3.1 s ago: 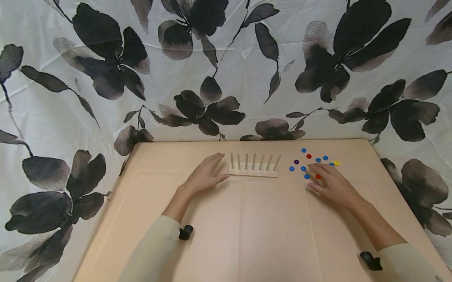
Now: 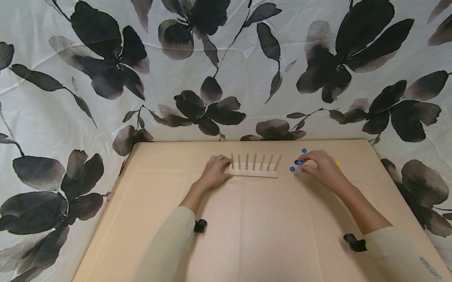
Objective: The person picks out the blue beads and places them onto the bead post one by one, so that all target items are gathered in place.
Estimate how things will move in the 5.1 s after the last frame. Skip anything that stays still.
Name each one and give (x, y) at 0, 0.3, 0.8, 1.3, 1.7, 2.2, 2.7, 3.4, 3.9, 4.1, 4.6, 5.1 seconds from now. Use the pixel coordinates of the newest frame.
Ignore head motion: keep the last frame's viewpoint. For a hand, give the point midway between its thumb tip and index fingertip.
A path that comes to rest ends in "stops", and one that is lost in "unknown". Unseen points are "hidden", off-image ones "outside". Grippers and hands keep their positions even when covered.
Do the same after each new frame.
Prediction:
blue bead: (299, 163) (293, 157) (273, 152) (254, 151) (241, 151) (232, 152) (232, 154) (233, 168) stops
right hand: (300, 165) (292, 159) (273, 153) (252, 152) (239, 152) (230, 154) (231, 155) (234, 155) (252, 152) (263, 152) (287, 160) (291, 168)

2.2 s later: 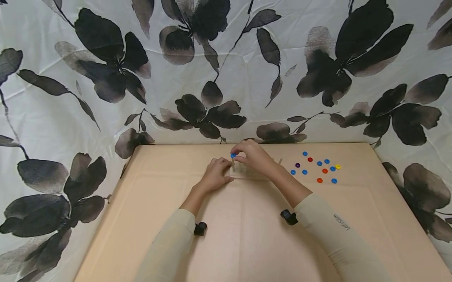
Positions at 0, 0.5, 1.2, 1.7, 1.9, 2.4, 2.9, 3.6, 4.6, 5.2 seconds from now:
blue bead: (233, 155) (232, 157) (233, 171) stops
blue bead: (293, 172) (293, 172) (293, 172) (293, 172) (293, 172) (293, 172) (293, 172) (293, 172) (293, 168) (285, 153)
right hand: (231, 157) (231, 158) (234, 158) (253, 156) (263, 155) (287, 163) (292, 172) (292, 174) (292, 168) (284, 154)

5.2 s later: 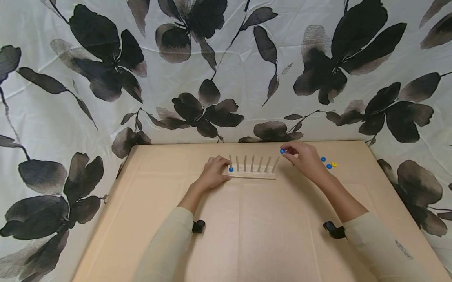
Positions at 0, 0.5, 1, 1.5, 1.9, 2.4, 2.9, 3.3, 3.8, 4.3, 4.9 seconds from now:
blue bead: (282, 151) (258, 151) (240, 153) (230, 154) (230, 156) (230, 156) (231, 170) stops
right hand: (282, 152) (256, 153) (238, 154) (228, 155) (227, 156) (228, 157) (230, 157) (241, 154) (278, 154) (298, 163) (300, 171)

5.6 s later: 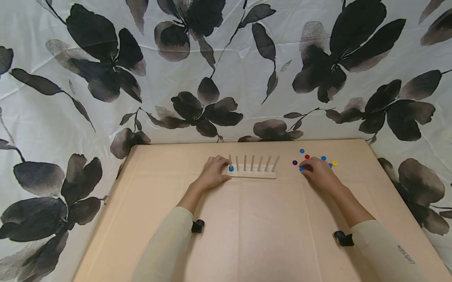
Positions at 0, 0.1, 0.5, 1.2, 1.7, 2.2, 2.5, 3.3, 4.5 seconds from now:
blue bead: (302, 168) (301, 169) (303, 163) (290, 150) (266, 149) (247, 150) (238, 150) (229, 155) (231, 167)
right hand: (301, 170) (301, 170) (303, 165) (289, 152) (265, 151) (244, 152) (236, 152) (227, 157) (248, 152)

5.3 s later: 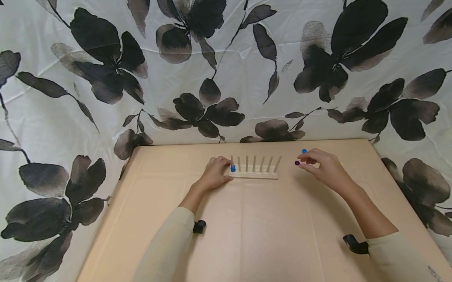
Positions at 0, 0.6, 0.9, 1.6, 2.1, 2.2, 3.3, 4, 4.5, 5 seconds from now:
blue bead: (333, 178) (333, 178) (333, 178) (334, 178) (326, 170) (322, 167) (262, 150) (232, 153) (231, 157) (231, 157)
right hand: (299, 164) (328, 176) (332, 179) (334, 181) (325, 173) (323, 171) (261, 153) (230, 155) stops

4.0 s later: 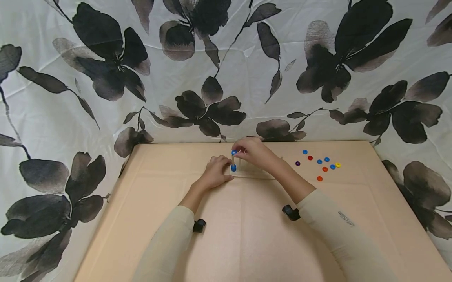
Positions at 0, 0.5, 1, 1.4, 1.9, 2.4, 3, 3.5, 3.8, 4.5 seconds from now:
blue bead: (234, 152) (232, 155) (232, 155) (232, 161) (233, 166) stops
right hand: (232, 154) (231, 157) (231, 157) (231, 157) (240, 154) (266, 152) (306, 157) (328, 163) (330, 165) (331, 174)

